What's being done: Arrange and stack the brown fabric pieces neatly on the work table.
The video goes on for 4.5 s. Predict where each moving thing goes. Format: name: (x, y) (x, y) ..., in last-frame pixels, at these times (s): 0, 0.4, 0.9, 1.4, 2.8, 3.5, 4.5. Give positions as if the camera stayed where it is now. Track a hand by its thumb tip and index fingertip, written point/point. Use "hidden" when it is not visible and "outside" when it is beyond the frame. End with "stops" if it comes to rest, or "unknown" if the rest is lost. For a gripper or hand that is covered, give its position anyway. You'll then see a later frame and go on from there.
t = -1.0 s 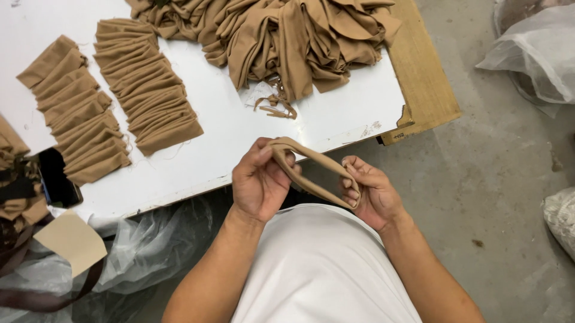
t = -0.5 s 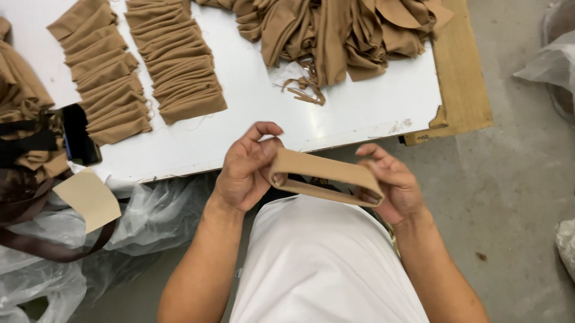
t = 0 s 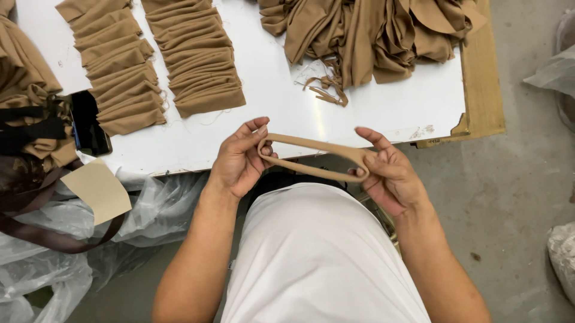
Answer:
brown fabric band: (314, 156) (289, 129) (279, 134) (266, 142) (133, 120) (129, 105) (129, 105)
left hand: (264, 130)/(266, 122) (238, 131)/(228, 127) (246, 137)/(232, 130) (237, 142)/(232, 140) (153, 86)/(131, 70) (170, 136)/(168, 129) (287, 83)/(280, 62)
right hand: (366, 160)/(359, 134) (337, 132)/(350, 120) (324, 132)/(329, 128) (287, 143)/(299, 140) (315, 151)/(316, 148) (331, 187)/(337, 194) (338, 178)/(343, 189)

